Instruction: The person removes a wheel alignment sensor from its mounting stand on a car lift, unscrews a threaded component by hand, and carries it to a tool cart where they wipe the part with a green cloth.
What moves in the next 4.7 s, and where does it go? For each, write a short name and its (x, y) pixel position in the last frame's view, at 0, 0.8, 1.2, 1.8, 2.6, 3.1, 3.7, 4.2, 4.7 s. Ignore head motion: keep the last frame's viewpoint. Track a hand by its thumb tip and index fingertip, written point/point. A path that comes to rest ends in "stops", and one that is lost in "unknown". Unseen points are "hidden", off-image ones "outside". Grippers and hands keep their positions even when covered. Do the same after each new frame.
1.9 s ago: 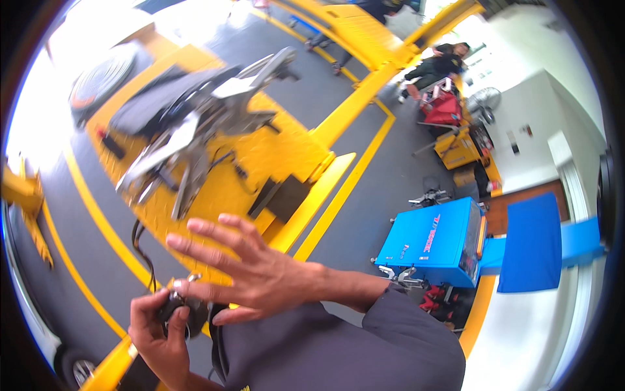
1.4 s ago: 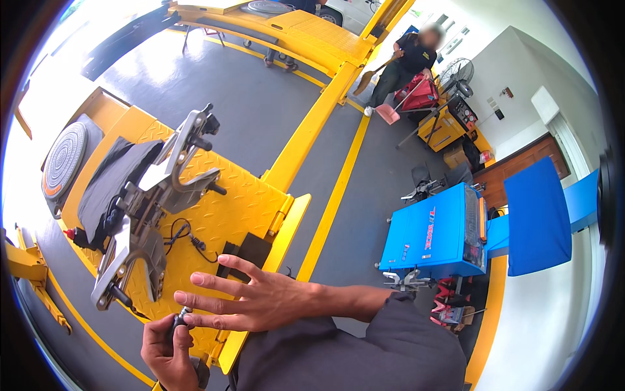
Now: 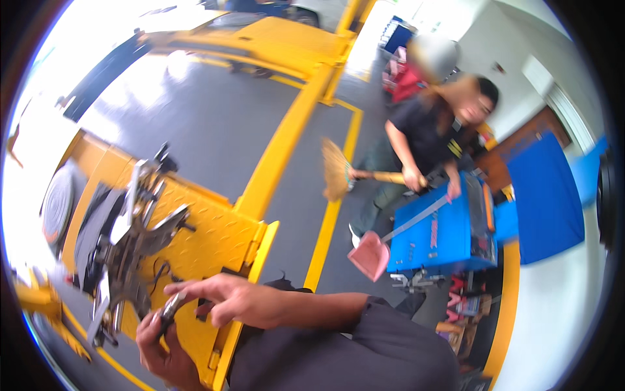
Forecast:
black-handled metal clamp pin: (169, 311) (156, 268) (141, 288) (162, 293) (157, 313) (162, 301) (166, 291) (183, 285) (162, 284)
left hand: (165, 326)/(157, 319) (162, 281)/(148, 274) (147, 298)/(133, 295) (173, 298)/(155, 294) (166, 314)/(153, 311) (168, 307)/(157, 303) (170, 299)/(159, 295) (180, 299)/(171, 300) (168, 292)/(154, 288)
right hand: (220, 327)/(172, 306) (200, 269)/(155, 260) (187, 249)/(162, 207) (204, 284)/(172, 279) (197, 309)/(167, 303) (194, 298)/(163, 290) (203, 283)/(164, 275) (235, 290)/(186, 280) (226, 264)/(166, 261)

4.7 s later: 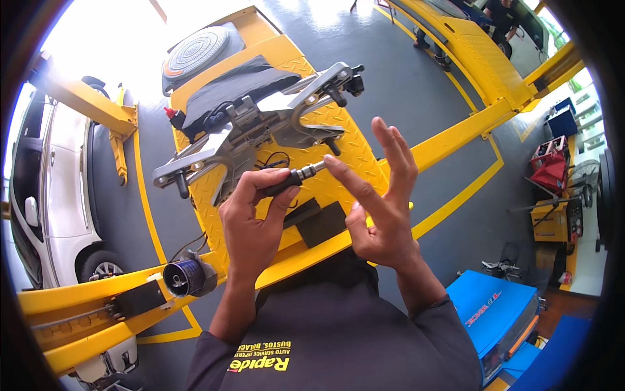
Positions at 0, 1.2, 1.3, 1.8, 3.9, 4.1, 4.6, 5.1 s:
black-handled metal clamp pin: (293, 178) (285, 180) (287, 175) (299, 192) (284, 172) (241, 212) (235, 215) (232, 207)
left hand: (293, 189)/(283, 176) (287, 185)/(278, 179) (286, 184)/(278, 178) (293, 202)/(287, 192) (279, 192)/(282, 184) (250, 221)/(253, 212) (245, 220)/(247, 216) (241, 209)/(249, 209)
right hand: (369, 205)/(329, 163) (327, 193)/(299, 174) (325, 192)/(299, 172) (348, 216)/(312, 184) (351, 239)/(347, 160) (354, 175)/(371, 85) (214, 61)/(207, 35) (218, 74)/(226, 64)

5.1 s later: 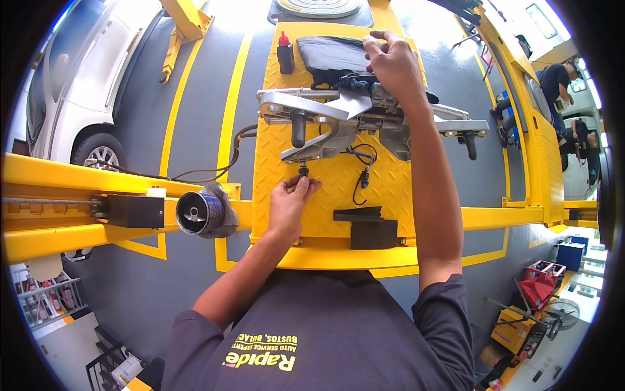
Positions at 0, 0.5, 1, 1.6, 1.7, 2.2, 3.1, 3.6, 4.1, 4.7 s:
black-handled metal clamp pin: (303, 171) (302, 170) (301, 173) (289, 164) (290, 168) (305, 168) stops
black-handled metal clamp pin: (471, 148) (471, 148) (471, 148) (471, 148) (471, 148) (471, 148) hidden hidden hidden (471, 203)
left hand: (305, 176)/(309, 179) (304, 174)/(306, 180) (294, 172)/(305, 177) (296, 164)/(296, 174) (294, 169)/(289, 181) (455, 157)/(453, 155) (444, 107)/(430, 101) (454, 103)/(431, 110) (458, 126)/(445, 122) (454, 187)/(451, 169)
right hand: (367, 40)/(374, 36) (357, 47)/(371, 37) (360, 49)/(370, 33) (351, 48)/(362, 39) (344, 48)/(355, 41) (525, 152)/(537, 154) (464, 138)/(486, 137) (467, 130)/(490, 133) (473, 146)/(500, 144) (476, 209)/(484, 191)

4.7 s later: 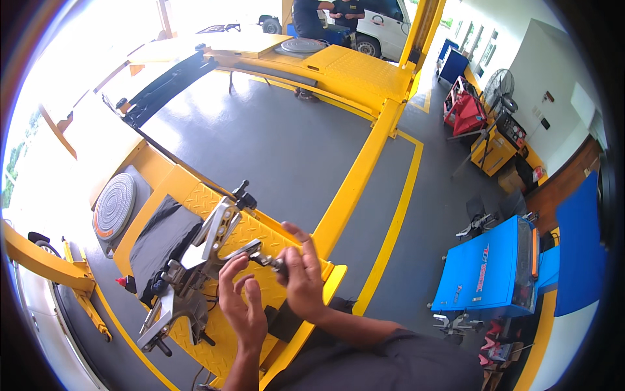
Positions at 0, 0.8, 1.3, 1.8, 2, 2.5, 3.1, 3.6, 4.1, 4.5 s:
black-handled metal clamp pin: (273, 263) (304, 282) (410, 225) (461, 151) (450, 131) (461, 101) (452, 80) (444, 59) (430, 45) (412, 34)
left hand: (248, 278)/(241, 264) (317, 285)/(292, 270) (415, 227)/(398, 221) (463, 153)/(454, 151) (452, 134)/(445, 132) (463, 105)/(459, 100) (454, 83)/(451, 79) (445, 61)/(443, 58) (430, 46)/(428, 43) (413, 36)/(410, 33)
right hand: (291, 250)/(286, 226) (343, 251)/(335, 229) (448, 215)/(447, 206) (474, 174)/(469, 174) (465, 149)/(460, 150) (474, 120)/(470, 119) (459, 86)/(456, 86) (455, 74)/(455, 75) (433, 59)/(432, 60) (401, 40)/(399, 40)

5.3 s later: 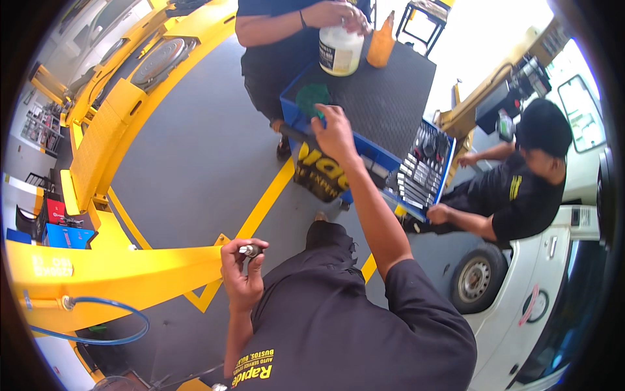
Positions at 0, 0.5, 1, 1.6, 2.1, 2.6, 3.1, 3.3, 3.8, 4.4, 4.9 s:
black-handled metal clamp pin: (250, 251) (269, 162) (286, 131) (272, 108) (289, 111) (280, 111) (281, 114) (287, 112) (293, 113) (318, 112) (330, 126)
green cloth: (312, 98) (315, 94) (311, 100) (354, 77) (359, 79) (365, 98) (347, 102) (348, 103) (351, 90) (368, 82) (383, 82)
left hand: (262, 252)/(249, 243) (281, 163)/(265, 159) (297, 136)/(285, 127) (281, 113)/(273, 104) (294, 117)/(289, 109) (285, 113)/(280, 111) (289, 118)/(280, 113) (295, 117)/(287, 112) (299, 117)/(293, 111) (325, 117)/(318, 114) (338, 133)/(330, 125)
right hand: (316, 120)/(320, 105) (324, 104)/(324, 101) (321, 110)/(317, 104) (370, 89)/(357, 83) (360, 83)/(366, 96) (372, 95)/(380, 106) (358, 118)/(362, 107) (355, 122)/(356, 116) (351, 120)/(354, 109) (349, 121)/(350, 112) (343, 121)/(343, 114)

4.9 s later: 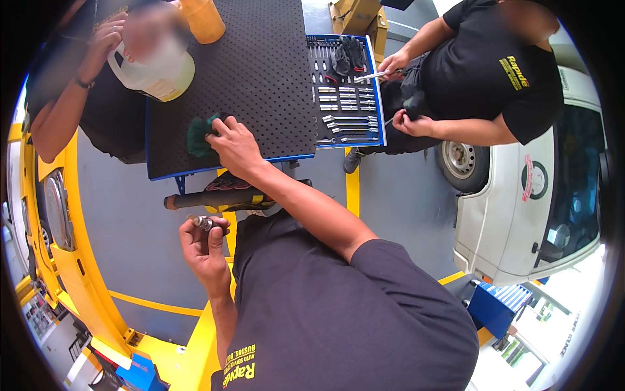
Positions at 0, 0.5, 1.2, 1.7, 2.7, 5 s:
black-handled metal clamp pin: (205, 224) (240, 263) (320, 369) (344, 385) outside (90, 388)
green cloth: (206, 136) (186, 164) (281, 380) hidden hidden hidden
left hand: (218, 227)/(204, 218) (254, 264)/(235, 261) (325, 366)/(316, 369) (344, 384)/(342, 385) outside (88, 382)/(88, 382)
right hand: (219, 148)/(214, 140) (225, 140)/(217, 132) (226, 319)/(215, 314) (271, 328)/(267, 326) outside (60, 334)/(59, 330)

